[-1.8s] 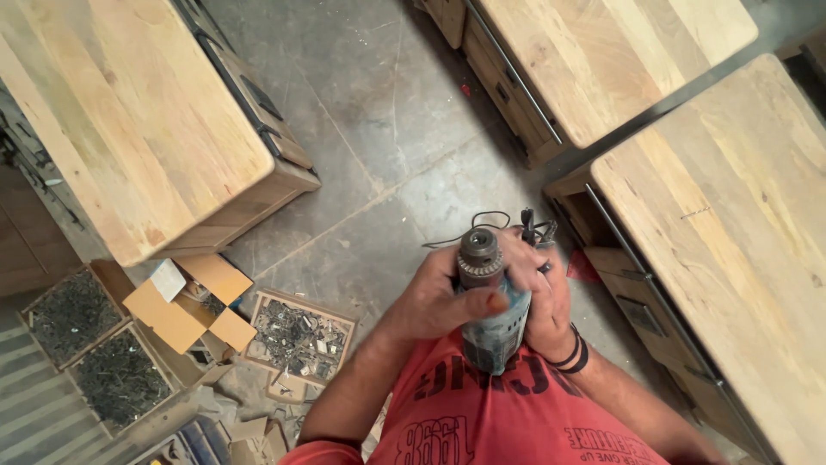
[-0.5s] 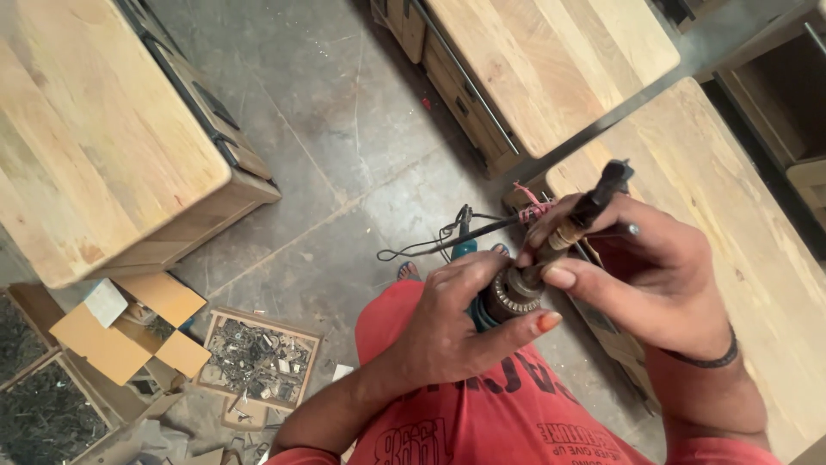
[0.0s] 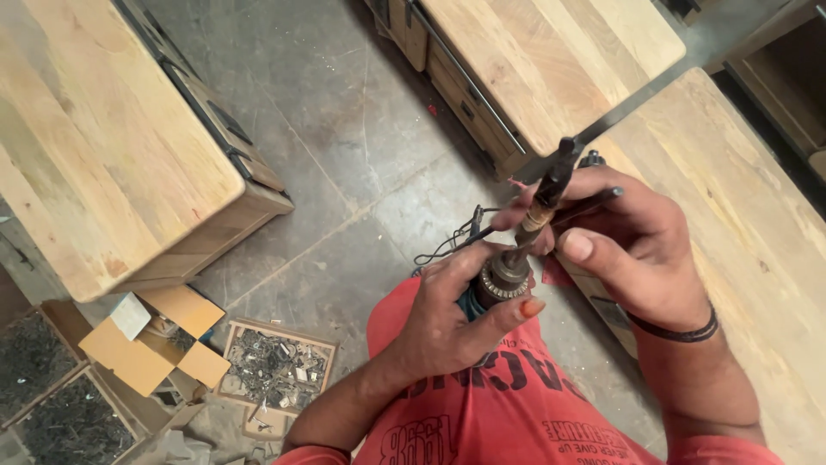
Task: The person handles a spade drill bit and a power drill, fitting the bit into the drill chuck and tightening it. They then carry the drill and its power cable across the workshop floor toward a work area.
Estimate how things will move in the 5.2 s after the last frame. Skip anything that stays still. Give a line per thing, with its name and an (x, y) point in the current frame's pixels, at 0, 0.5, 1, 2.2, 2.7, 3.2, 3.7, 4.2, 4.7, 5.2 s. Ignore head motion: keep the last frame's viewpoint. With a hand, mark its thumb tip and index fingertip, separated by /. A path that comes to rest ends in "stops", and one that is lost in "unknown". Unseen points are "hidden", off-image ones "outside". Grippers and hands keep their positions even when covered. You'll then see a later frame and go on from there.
large drill bit with tape band: (538, 213) (551, 200) (580, 173) (541, 203) (563, 179) (576, 165) (577, 167) (545, 203) (540, 203) (539, 212)
chuck key with pink string: (587, 203) (594, 187) (625, 163) (581, 193) (607, 168) (626, 154) (630, 154) (592, 192) (578, 195) (577, 205)
black power cable: (454, 240) (460, 239) (443, 239) (437, 223) (439, 225) (455, 222) (450, 219) (434, 225) (437, 229) (455, 230)
left hand: (533, 306)/(516, 268) (535, 308)/(519, 282) (522, 295)/(510, 268) (521, 297)/(508, 263) (523, 298)/(512, 268) (524, 296)/(513, 268) (524, 296)/(513, 263) (524, 294)/(510, 263) (520, 294)/(508, 264) (519, 303)/(515, 273)
right hand: (575, 232)/(556, 191) (537, 242)/(549, 216) (568, 213)/(590, 188) (537, 236)/(530, 210) (543, 224)/(560, 198) (559, 197)/(581, 174) (561, 199)/(584, 176) (557, 226)/(561, 202) (536, 238)/(550, 208) (540, 244)/(536, 229)

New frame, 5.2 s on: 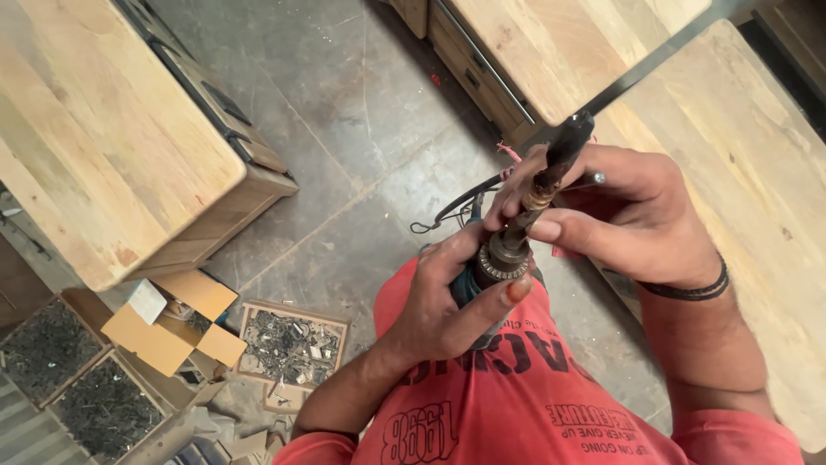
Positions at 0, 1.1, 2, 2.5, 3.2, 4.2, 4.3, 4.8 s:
large drill bit with tape band: (542, 189) (514, 167) (514, 126) (519, 126) (517, 122) (520, 140) stops
chuck key with pink string: (585, 181) (558, 264) (541, 235) (553, 226) (551, 231) (545, 237) (544, 237) (544, 251)
black power cable: (452, 209) (459, 218) (420, 206) (438, 208) (428, 217) (416, 219) (416, 222) (409, 242)
left hand: (520, 286)/(517, 253) (507, 281)/(509, 244) (469, 230)/(508, 217) (475, 234)/(505, 200) (477, 229)/(506, 201) (475, 233)/(488, 181) (479, 234)/(488, 182) (472, 242)/(480, 190)
right hand: (542, 224)/(538, 207) (575, 255)/(573, 244) (606, 250)/(556, 285) (572, 244)/(586, 192) (598, 253)/(573, 232) (591, 242)/(553, 238) (588, 234)/(546, 237) (572, 264)/(588, 248)

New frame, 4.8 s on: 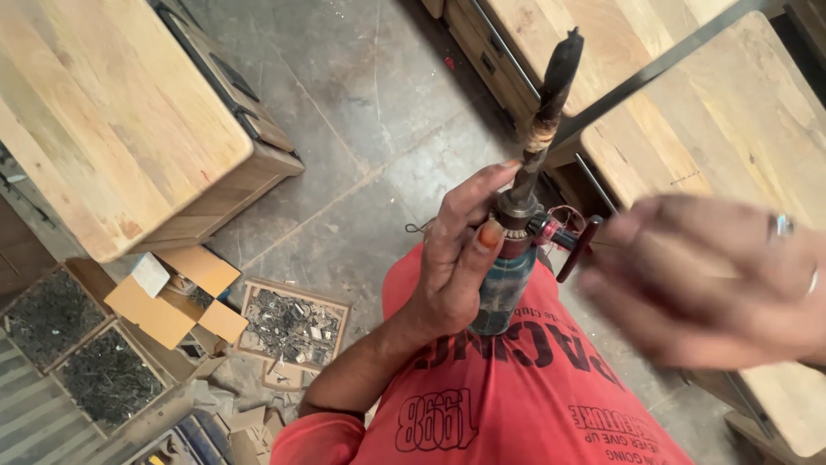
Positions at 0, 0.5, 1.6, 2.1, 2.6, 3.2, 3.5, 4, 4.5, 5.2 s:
teal power drill: (505, 276) (513, 280) (520, 280) (491, 269) (460, 256) (432, 230) (425, 182) (423, 253) (425, 242) (419, 122)
large drill bit with tape band: (543, 127) (554, 136) (561, 141) (451, 123) (369, 130) (336, 136) (339, 96) (350, 238) (353, 248) (382, 63)
chuck key with pink string: (569, 240) (579, 242) (586, 232) (474, 106) (446, 76) (446, 76) (446, 76) (446, 76) (450, 81) (458, 94)
black power cable: (418, 227) (430, 218) (438, 222) (470, 171) (467, 162) (451, 160) (437, 125) (429, 149) (429, 182) (424, 77)
left hand: (490, 229)/(501, 175) (503, 240)/(509, 174) (517, 253)/(516, 184) (474, 220)/(458, 165) (411, 184)/(426, 172) (369, 153)/(400, 148) (391, 133)/(412, 136) (379, 250)/(401, 253) (397, 245)/(412, 250) (400, 90)/(416, 112)
right hand: (598, 256)/(619, 239) (600, 270)/(633, 219) (600, 246)/(591, 228) (707, 163)/(682, 185) (466, 287)/(447, 226) (446, 286)/(420, 217) (431, 221)/(407, 174) (459, 95)/(464, 100) (466, 83)/(471, 86) (462, 87)/(452, 78)

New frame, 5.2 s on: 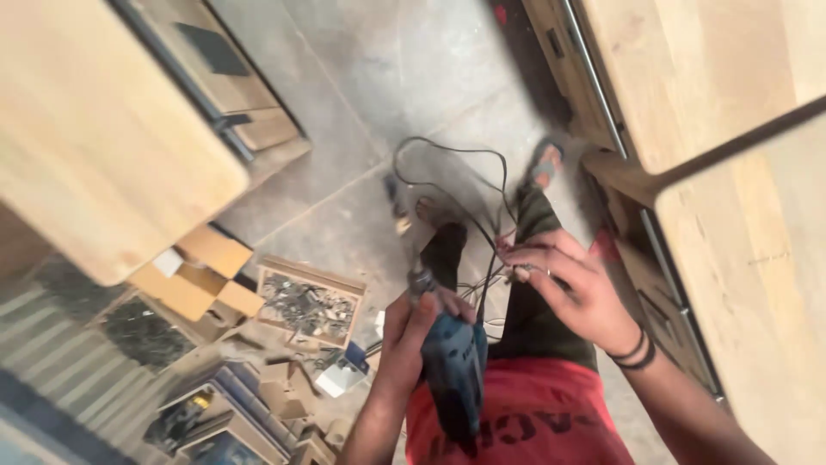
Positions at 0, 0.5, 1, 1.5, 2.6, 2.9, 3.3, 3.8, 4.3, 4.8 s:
teal power drill: (452, 362) outside outside outside outside outside outside outside outside outside
large drill bit with tape band: (401, 222) outside outside outside outside outside outside outside outside outside
chuck key with pink string: (516, 269) outside hidden hidden outside outside outside outside outside outside
black power cable: (465, 194) (577, 440) outside outside outside outside outside outside outside outside
left hand: (427, 298)/(449, 313) outside outside outside outside outside outside outside outside outside
right hand: (526, 272)/(511, 258) outside outside outside outside outside outside outside outside outside

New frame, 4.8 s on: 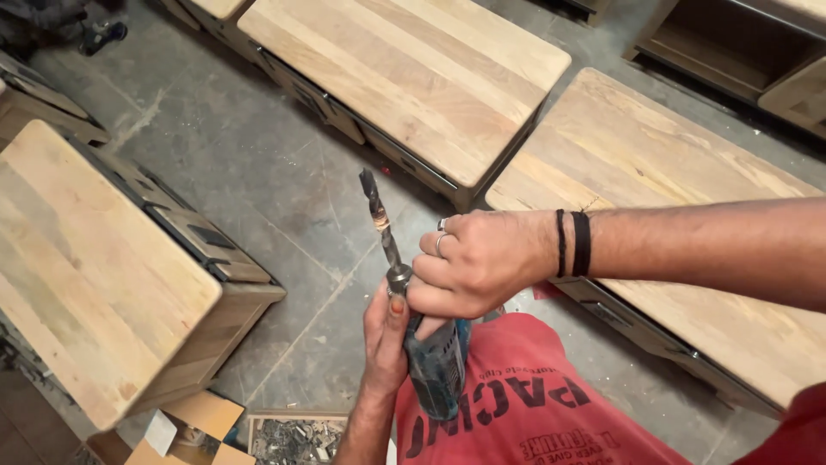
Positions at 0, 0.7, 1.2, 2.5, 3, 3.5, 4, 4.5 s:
large drill bit with tape band: (381, 218) (358, 231) (369, 216) (407, 230) (390, 218) (378, 224) (374, 216) (416, 213)
chuck key with pink string: (424, 283) (416, 291) (408, 275) (451, 300) (441, 298) (433, 281) (446, 266) (452, 276)
black power cable: (379, 285) (368, 293) hidden (362, 333) (375, 297) hidden hidden hidden
left hand: (394, 298)/(419, 274) (391, 300)/(408, 281) (390, 288)/(418, 279) (418, 310)/(439, 301) (406, 301)/(424, 289) (403, 296)/(418, 278) (395, 292)/(424, 281) (419, 288)/(443, 268)
right hand: (424, 326)/(447, 281) (405, 323)/(436, 286) (445, 280)/(433, 264) (478, 318)/(453, 276) (432, 306)/(461, 263) (428, 296)/(438, 276) (465, 271)/(461, 256) (487, 289)/(467, 284)

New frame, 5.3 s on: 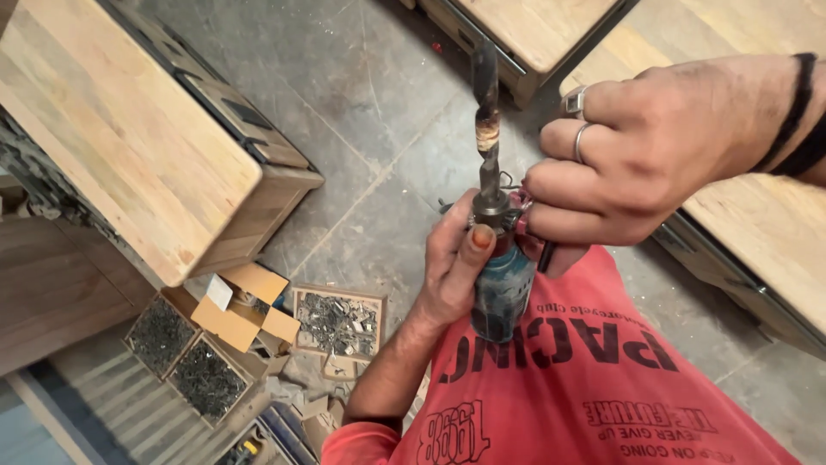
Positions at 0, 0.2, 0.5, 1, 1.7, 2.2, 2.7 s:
teal power drill: (501, 282) (499, 285) (498, 285) (503, 280) (505, 266) (602, 373) (689, 385)
large drill bit with tape band: (487, 129) (486, 121) (489, 111) (481, 103) (427, 128) (492, 293) (554, 452)
chuck key with pink string: (534, 226) (520, 228) (520, 222) (479, 211) (445, 201) (524, 328) (604, 456)
black power cable: (447, 204) hidden hidden hidden (636, 179) (561, 210) (534, 232)
thin small drill bit: hidden hidden hidden hidden hidden (673, 165) (610, 126)
left hand: (481, 232)/(507, 212) (479, 223)/(505, 197) (476, 210)/(503, 192) (465, 199)/(491, 190) (445, 206)/(467, 196) (457, 330)/(479, 307) outside/(623, 421)
right hand: (546, 220)/(575, 188) (524, 217)/(561, 188) (514, 230)/(557, 176) (513, 232)/(556, 175) (642, 163)/(653, 100) (663, 162)/(671, 175) (611, 130)/(618, 130)

